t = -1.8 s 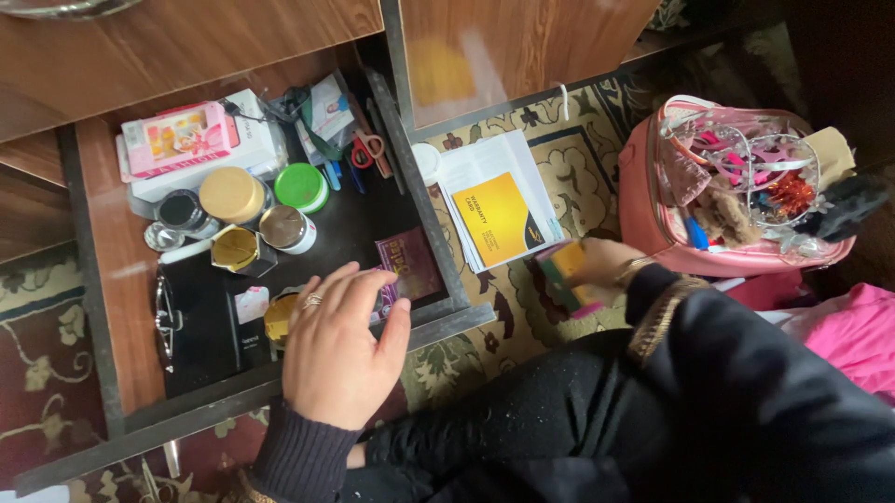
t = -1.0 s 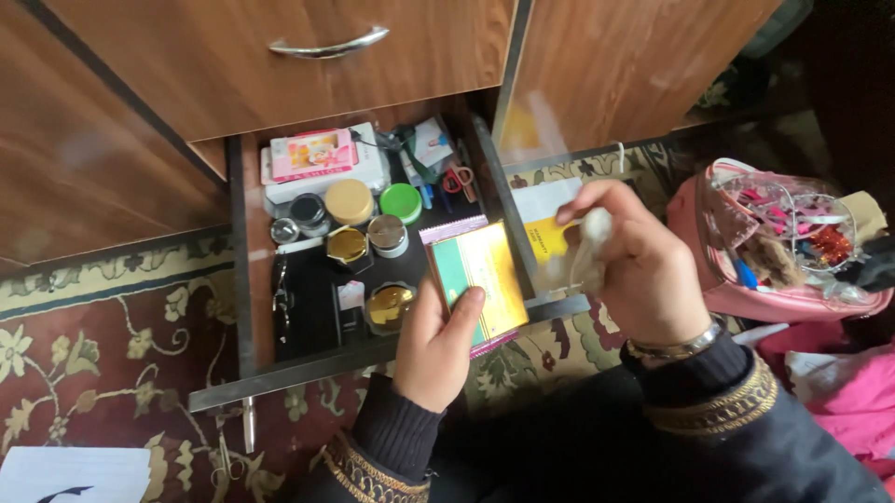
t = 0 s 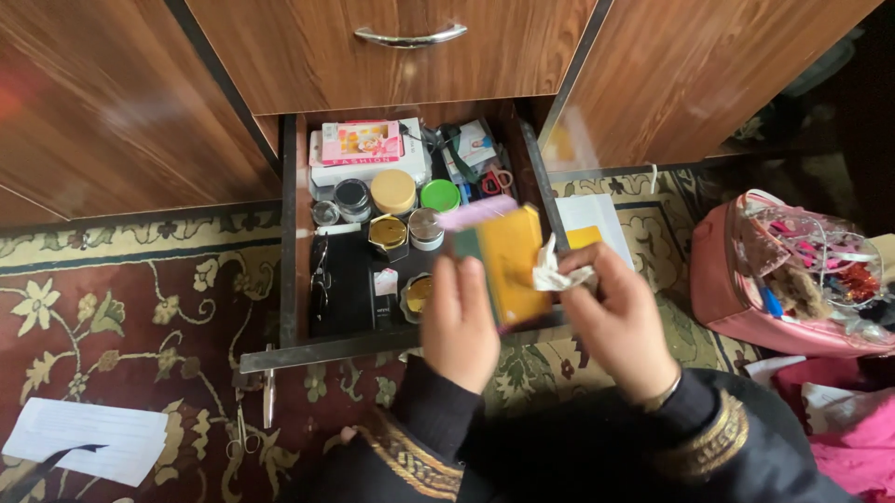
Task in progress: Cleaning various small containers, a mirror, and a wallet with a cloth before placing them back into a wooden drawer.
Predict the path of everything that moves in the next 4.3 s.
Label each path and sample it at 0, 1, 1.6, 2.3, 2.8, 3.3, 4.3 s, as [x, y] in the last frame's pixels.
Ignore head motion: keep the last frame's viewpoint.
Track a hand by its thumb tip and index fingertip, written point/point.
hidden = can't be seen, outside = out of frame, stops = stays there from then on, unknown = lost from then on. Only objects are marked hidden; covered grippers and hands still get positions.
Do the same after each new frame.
yellow and green box with pink packet: [503, 265] [515, 277] [520, 287] [525, 265] stops
white wiping cloth: [555, 271] [528, 271] [577, 254] [631, 235] [580, 224] [538, 216] [496, 223]
white jar with lime green lid: hidden hidden hidden hidden [533, 202] [538, 203] [493, 269]
left hand: [469, 264]/[466, 256] [424, 251]/[429, 219] [429, 253]/[433, 222] [456, 262]/[461, 240] [453, 286]/[450, 265] [462, 286]/[459, 265] [453, 246]/[494, 224]
right hand: [574, 288]/[562, 274] [519, 283]/[537, 270] [488, 289]/[470, 252] [643, 215]/[620, 220] [535, 231]/[536, 189] [532, 223]/[540, 205] [524, 217]/[510, 217]

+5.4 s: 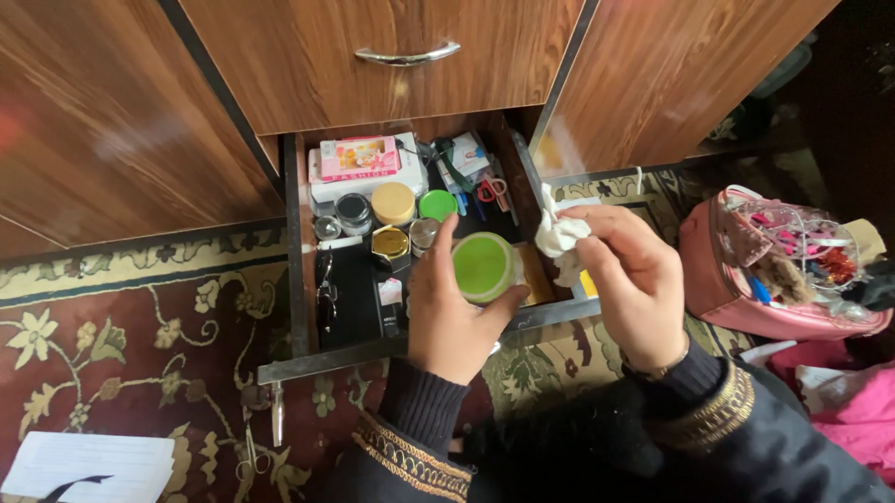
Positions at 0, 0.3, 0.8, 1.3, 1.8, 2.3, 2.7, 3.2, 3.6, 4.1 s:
white wiping cloth: [559, 235] [508, 242] [542, 216] [602, 197] [596, 199] [597, 202] [629, 237] [596, 305] [583, 296] [572, 260]
white jar with lime green lid: [484, 267] [510, 282] [476, 254] [465, 243] [465, 237] [478, 228] stops
wooden drawer with jars: [415, 254] [415, 254] [415, 254] [415, 254] [415, 254] [415, 254] [415, 254] [422, 252] [418, 235] [408, 200]
left hand: [525, 295]/[451, 215] [523, 300]/[489, 224] [488, 292]/[456, 221] [473, 270]/[447, 231] [460, 262]/[450, 227] [459, 248]/[440, 225] [446, 366]/[420, 343] [459, 389]/[423, 342] [460, 374]/[415, 314] [445, 290]/[401, 231]
right hand: [583, 237]/[568, 240] [526, 253]/[525, 250] [568, 232]/[562, 231] [619, 207]/[616, 197] [614, 202]/[609, 196] [615, 205]/[604, 196] [643, 219]/[634, 242] [579, 322]/[595, 308] [570, 310]/[566, 301] [554, 273]/[546, 254]

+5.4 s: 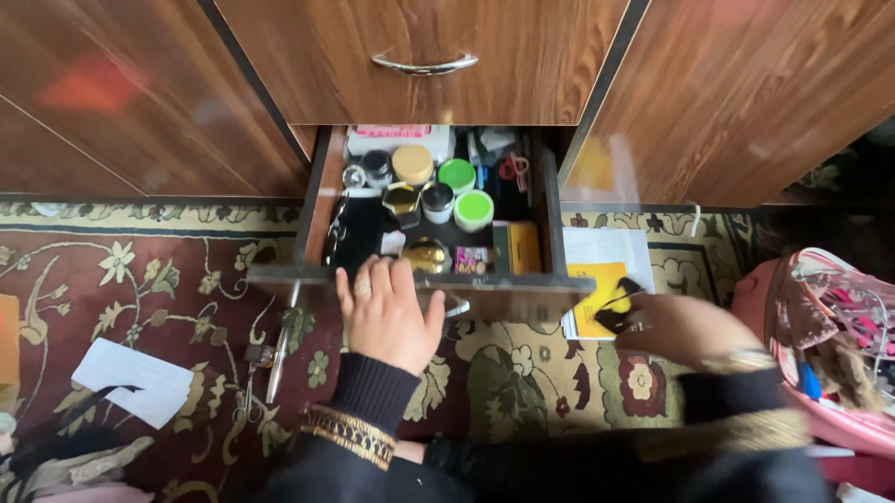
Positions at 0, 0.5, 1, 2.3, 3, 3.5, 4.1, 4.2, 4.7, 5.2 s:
white wiping cloth: hidden [540, 227] [579, 218] [585, 287] [502, 333] [480, 355] [478, 356] [481, 355] [486, 346] [481, 326]
wooden drawer with jars: [431, 231] [431, 240] [427, 237] [433, 162] [442, 169] stops
small black clip: [618, 307] [520, 189] [500, 179] hidden hidden hidden hidden hidden hidden hidden
small metal scissors: [248, 401] [248, 401] [248, 401] [248, 401] [248, 401] [244, 377] [240, 352] [234, 354] hidden hidden
slim silver tube: [280, 356] [280, 356] [280, 356] [280, 356] [280, 356] [280, 356] [280, 356] [280, 356] [285, 343] [307, 338]
small perfume bottle with gray cap: [259, 355] [259, 355] [259, 355] [259, 355] [259, 355] [259, 355] [259, 355] [259, 355] [270, 345] [269, 340]
left hand: [435, 295]/[406, 275] [456, 323]/[425, 300] [417, 305]/[419, 280] [457, 204]/[450, 148] [217, 354]/[215, 339] [278, 389]/[269, 378] [251, 361]/[260, 365] [249, 363]/[255, 362] [304, 351]/[278, 346] [315, 351]/[298, 337]
right hand: [616, 344]/[623, 325] [525, 251]/[534, 218] [562, 222]/[559, 200] [564, 287]/[556, 277] [506, 347]/[490, 331] [480, 369]/[466, 361] [476, 370]/[464, 363] [477, 367]/[465, 362] [487, 359]/[474, 357] [489, 333]/[473, 319]

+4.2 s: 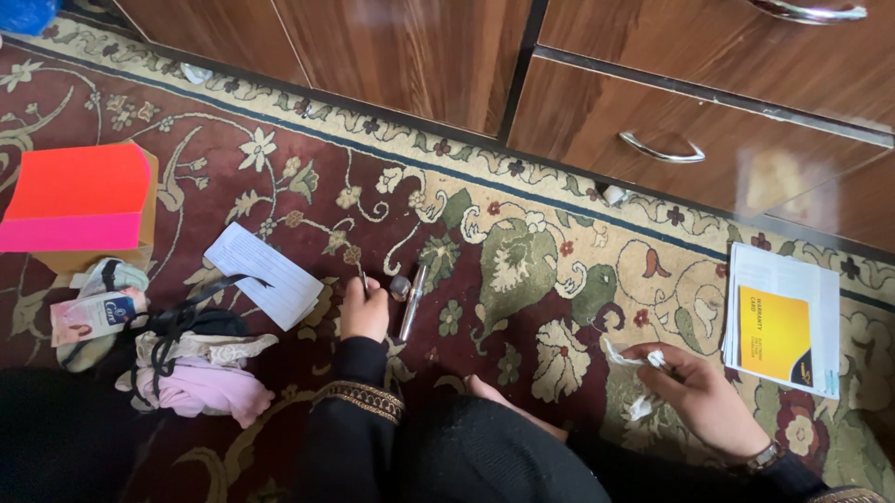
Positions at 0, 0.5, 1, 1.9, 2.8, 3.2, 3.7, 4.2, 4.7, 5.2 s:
white wiping cloth: [647, 359] [653, 350] [659, 328] hidden hidden outside outside outside outside outside
wooden drawer with jars: [664, 145] [664, 145] [664, 145] [664, 139] [718, 146] stops
small metal scissors: [362, 278] hidden hidden hidden hidden hidden outside outside outside outside
slim silver tube: [413, 302] [419, 282] [437, 283] [431, 281] outside outside outside outside outside outside
small perfume bottle with gray cap: [400, 288] [407, 280] [412, 276] [421, 268] outside outside outside outside outside outside
left hand: [374, 291]/[376, 291] [425, 294]/[402, 281] [432, 297]/[420, 278] [436, 279]/[417, 281] outside outside outside outside outside outside
right hand: [642, 370]/[622, 360] [653, 364]/[633, 358] [670, 339]/[650, 318] [725, 217]/[728, 149] outside outside outside outside outside outside

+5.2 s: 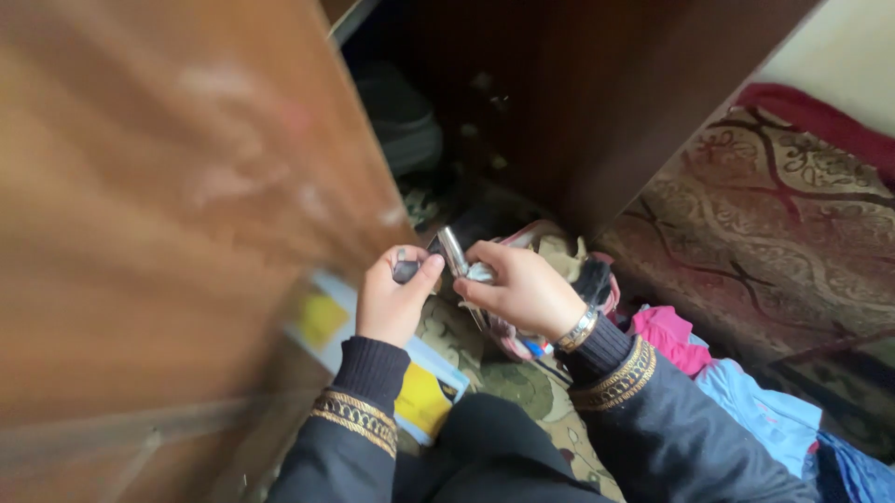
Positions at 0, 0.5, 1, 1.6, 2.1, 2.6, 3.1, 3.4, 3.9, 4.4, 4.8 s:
white wiping cloth: [480, 272] [434, 418] outside outside outside outside outside outside outside outside outside
small metal scissors: [473, 310] hidden hidden hidden hidden hidden hidden hidden hidden hidden outside
slim silver tube: [456, 260] outside outside outside outside hidden hidden hidden hidden hidden outside
small perfume bottle with gray cap: [406, 271] [317, 465] outside outside outside outside hidden hidden outside outside outside
left hand: [444, 260]/[431, 261] [360, 397]/[351, 398] outside outside outside outside outside outside outside outside outside
right hand: [455, 291]/[461, 265] [412, 455]/[408, 411] outside/[294, 496] outside outside outside outside outside outside outside outside

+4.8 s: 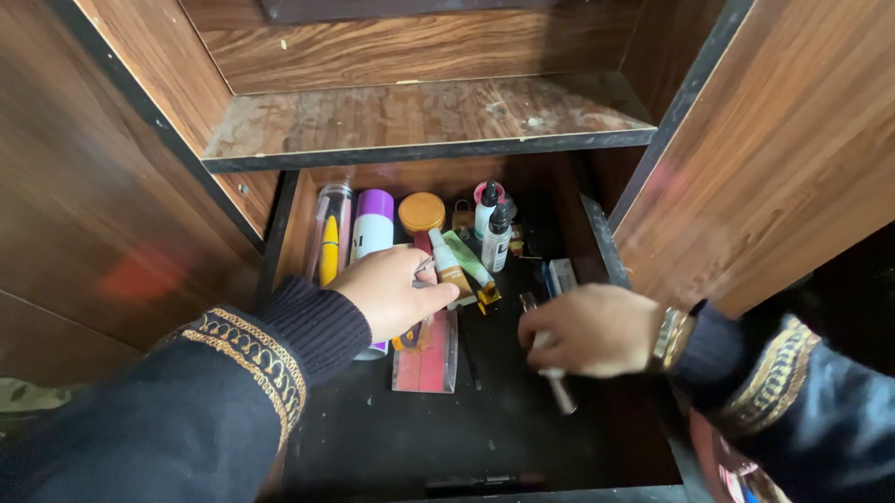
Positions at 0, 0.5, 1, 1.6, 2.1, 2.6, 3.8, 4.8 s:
white wiping cloth: [544, 344] [532, 326] [518, 306] [562, 236] [526, 255] [521, 319] [539, 343] [513, 340]
small metal scissors: [422, 272] [429, 273] hidden hidden [454, 284] [422, 333] [438, 344] [454, 341]
slim silver tube: [547, 356] [521, 288] [520, 345] [520, 345] [520, 345] [505, 344] [545, 386] [518, 387]
small perfume bottle with gray cap: [413, 324] [432, 326] [452, 332] [539, 250] [511, 261] stops
left hand: [448, 290]/[426, 301] [464, 269]/[442, 290] [458, 259]/[450, 292] [449, 295]/[459, 322] [453, 284]/[459, 320] [446, 265]/[456, 291] [453, 277]/[457, 323] [460, 278]/[458, 310]
right hand: [527, 357]/[517, 343] [543, 363]/[526, 322] [483, 331]/[484, 306] [541, 261]/[546, 216] [515, 277]/[507, 235] [529, 319]/[509, 307] [533, 355]/[524, 334] [480, 348]/[483, 329]

